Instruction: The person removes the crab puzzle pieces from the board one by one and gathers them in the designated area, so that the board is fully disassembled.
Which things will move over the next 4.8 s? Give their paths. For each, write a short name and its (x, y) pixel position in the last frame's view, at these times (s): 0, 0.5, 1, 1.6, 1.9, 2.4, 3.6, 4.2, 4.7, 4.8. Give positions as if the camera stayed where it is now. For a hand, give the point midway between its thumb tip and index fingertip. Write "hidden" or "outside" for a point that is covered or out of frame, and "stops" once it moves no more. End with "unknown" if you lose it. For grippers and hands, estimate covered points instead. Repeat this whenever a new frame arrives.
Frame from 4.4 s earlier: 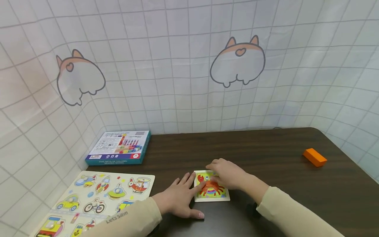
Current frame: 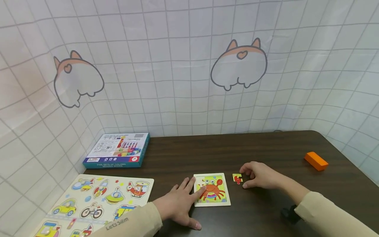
puzzle piece with crab eyes: (210, 180) (210, 180) (210, 180) (210, 180) (210, 180) (208, 178) (238, 167) (256, 176) (253, 176) (253, 176)
right hand: (239, 178) (238, 177) (238, 176) (213, 175) (205, 179) (204, 178) (234, 165) (251, 173) stops

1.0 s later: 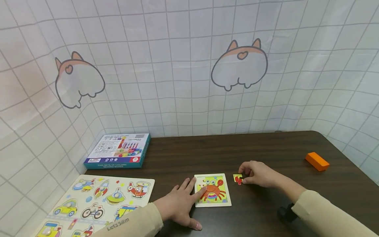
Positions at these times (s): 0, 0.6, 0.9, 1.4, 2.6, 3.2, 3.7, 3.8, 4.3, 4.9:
puzzle piece with crab eyes: (210, 181) (210, 181) (210, 181) (208, 178) (239, 168) (257, 176) (254, 176) stops
right hand: (238, 176) (214, 176) (205, 179) (205, 178) (234, 165) (252, 174) (249, 173) (250, 173) (253, 176) (253, 176)

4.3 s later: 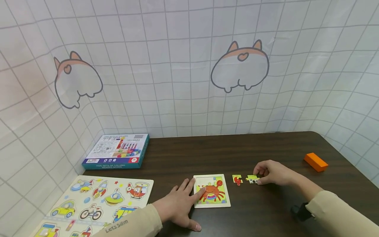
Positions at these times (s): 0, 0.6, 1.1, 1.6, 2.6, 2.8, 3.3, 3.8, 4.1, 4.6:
puzzle piece with red claw and blue corner: (219, 182) (219, 182) (219, 182) (219, 182) (218, 180) (218, 180) (220, 178) (264, 171) (272, 179) (269, 180)
right hand: (252, 177) (252, 178) (252, 178) (226, 178) (212, 179) (212, 179) (217, 172) (258, 167) (266, 173) (267, 175)

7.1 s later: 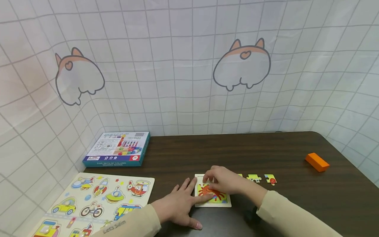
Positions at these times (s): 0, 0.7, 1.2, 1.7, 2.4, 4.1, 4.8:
yellow puzzle piece with crab shoulder: (202, 188) (202, 188) (203, 187) (204, 187) (231, 171) (242, 191) (243, 191)
right hand: (205, 183) (204, 186) (204, 187) (203, 184) (228, 170) (241, 190) (242, 189)

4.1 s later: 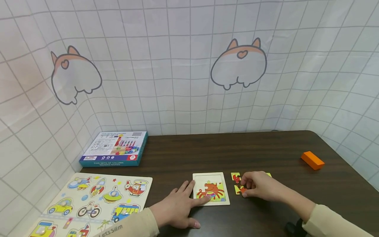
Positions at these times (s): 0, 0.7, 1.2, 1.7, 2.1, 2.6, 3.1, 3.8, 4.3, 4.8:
puzzle piece with orange crab body: (210, 188) (210, 188) (210, 188) (210, 188) (210, 187) (210, 186) (211, 186) (245, 175) (256, 189) (256, 190)
right hand: (239, 189) (239, 188) (239, 178) (211, 183) (208, 184) (208, 183) (209, 181) (243, 170) (254, 181) (255, 189)

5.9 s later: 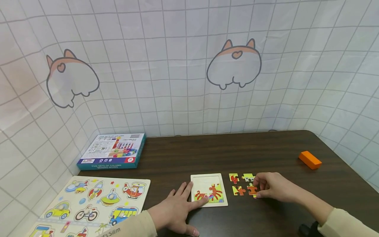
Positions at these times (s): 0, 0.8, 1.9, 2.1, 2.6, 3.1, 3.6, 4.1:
puzzle piece with crab arm and leg: (216, 187) (216, 187) (216, 187) (216, 187) (216, 187) (231, 179) (268, 186) (269, 191)
right hand: (251, 189) (252, 187) (212, 188) (212, 187) (214, 183) (230, 176) (266, 181) (266, 184)

